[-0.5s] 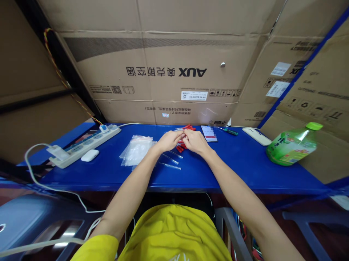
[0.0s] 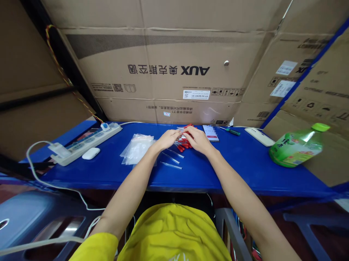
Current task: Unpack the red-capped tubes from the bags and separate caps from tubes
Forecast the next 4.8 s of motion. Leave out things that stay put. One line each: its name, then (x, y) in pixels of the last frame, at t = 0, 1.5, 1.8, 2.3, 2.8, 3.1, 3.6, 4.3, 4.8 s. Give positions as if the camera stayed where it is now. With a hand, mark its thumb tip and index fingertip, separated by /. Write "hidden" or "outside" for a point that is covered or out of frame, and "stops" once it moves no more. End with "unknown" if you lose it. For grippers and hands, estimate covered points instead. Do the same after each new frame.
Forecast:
left hand: (181, 132)/(179, 140) (186, 131)/(180, 139) (189, 128)/(189, 138) (189, 129)/(179, 137) (185, 134)/(185, 136) (185, 134)/(185, 135) (186, 134)/(182, 139) (188, 127)/(190, 136) (186, 129)/(184, 136)
right hand: (185, 134)/(183, 135) (187, 128)/(189, 135) (191, 125)/(193, 134) (187, 134)/(185, 132) (188, 135)/(188, 135) (188, 135)/(188, 135) (187, 136)/(187, 136) (191, 126)/(192, 133) (188, 128)/(187, 133)

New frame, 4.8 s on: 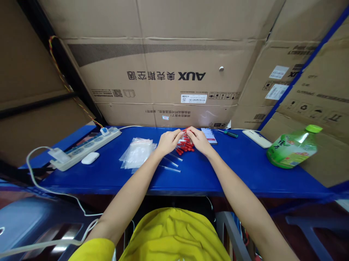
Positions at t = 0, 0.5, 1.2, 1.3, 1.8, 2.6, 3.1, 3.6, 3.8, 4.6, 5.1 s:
clear uncapped tube: (171, 169) (171, 169) (171, 169) (171, 169) (171, 169) (171, 169) (171, 169) (175, 162) (175, 160) stops
left hand: (184, 133)/(182, 140) (184, 137)/(184, 138) (183, 137)/(184, 138) (183, 137)/(184, 139) (185, 132)/(183, 140) (181, 152)/(180, 152) (174, 171)/(181, 155) (174, 165)/(179, 156) (174, 161)/(178, 155) (178, 147)/(179, 147) (181, 143)/(180, 143)
right hand: (186, 131)/(185, 136) (187, 137)/(185, 138) (187, 137)/(184, 138) (187, 137)/(184, 139) (187, 131)/(186, 137) (201, 141)/(202, 139) (207, 134)/(207, 133) (205, 140)/(214, 132) (206, 140)/(217, 132) (182, 148)/(184, 148) (184, 143)/(183, 141)

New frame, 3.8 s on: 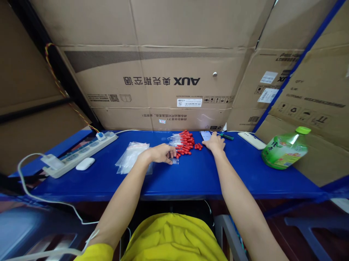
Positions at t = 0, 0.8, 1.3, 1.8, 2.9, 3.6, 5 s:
clear tube with red cap: hidden hidden hidden hidden (179, 137) (179, 135) (171, 138)
left hand: (172, 165)/(175, 158) (175, 150)/(176, 150) (178, 146)/(177, 146) (178, 142)/(179, 146) (177, 141)/(178, 143) (178, 136)/(179, 142) (156, 125)/(163, 134)
right hand: (203, 142)/(214, 135) (179, 151)/(181, 151) (181, 146)/(180, 144) (180, 143)/(180, 140) (183, 141)/(180, 140) (182, 136)/(182, 138) (174, 141)/(175, 143)

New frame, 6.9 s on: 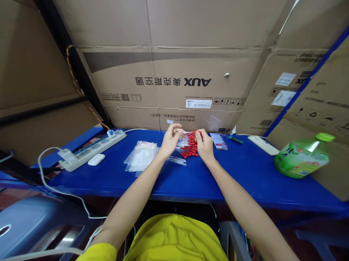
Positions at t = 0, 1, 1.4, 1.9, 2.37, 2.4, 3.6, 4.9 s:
clear tube with red cap: (189, 133) (185, 135) (183, 137) (183, 136) (183, 137) (183, 137) (181, 136) (180, 138)
left hand: (183, 130)/(182, 128) (165, 121)/(177, 135) (167, 125)/(178, 138) (162, 126)/(171, 137) (161, 125)/(171, 136) (161, 125)/(171, 136) (162, 124)/(167, 136) (161, 121)/(167, 135)
right hand: (197, 132)/(194, 136) (187, 136)/(187, 142) (186, 137)/(184, 145) (185, 138)/(188, 146) (185, 138)/(188, 146) (185, 138)/(188, 146) (183, 140)/(183, 148) (184, 140)/(187, 151)

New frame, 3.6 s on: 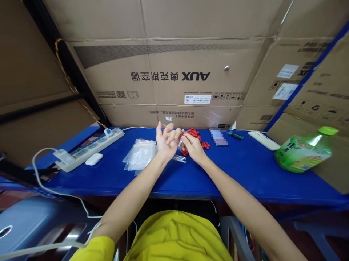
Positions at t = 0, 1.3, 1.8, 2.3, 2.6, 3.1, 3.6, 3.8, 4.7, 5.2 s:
clear tube with red cap: (180, 133) (179, 136) (179, 135) (178, 136) (178, 137) (185, 131) (190, 133) stops
left hand: (160, 122)/(166, 134) (159, 118)/(166, 133) (160, 118)/(164, 132) (163, 121)/(164, 132) (161, 120)/(160, 131) (154, 116)/(157, 125) (190, 138)/(191, 140) (189, 138)/(190, 141) (191, 138)/(191, 146) (188, 138)/(190, 141)
right hand: (182, 137)/(182, 145) (183, 137)/(186, 148) (184, 138)/(187, 148) (184, 140)/(188, 149) (184, 141)/(186, 149) (193, 134)/(196, 143) (194, 133)/(196, 140) (193, 134)/(193, 139) (193, 134)/(194, 139) (191, 136)/(193, 142)

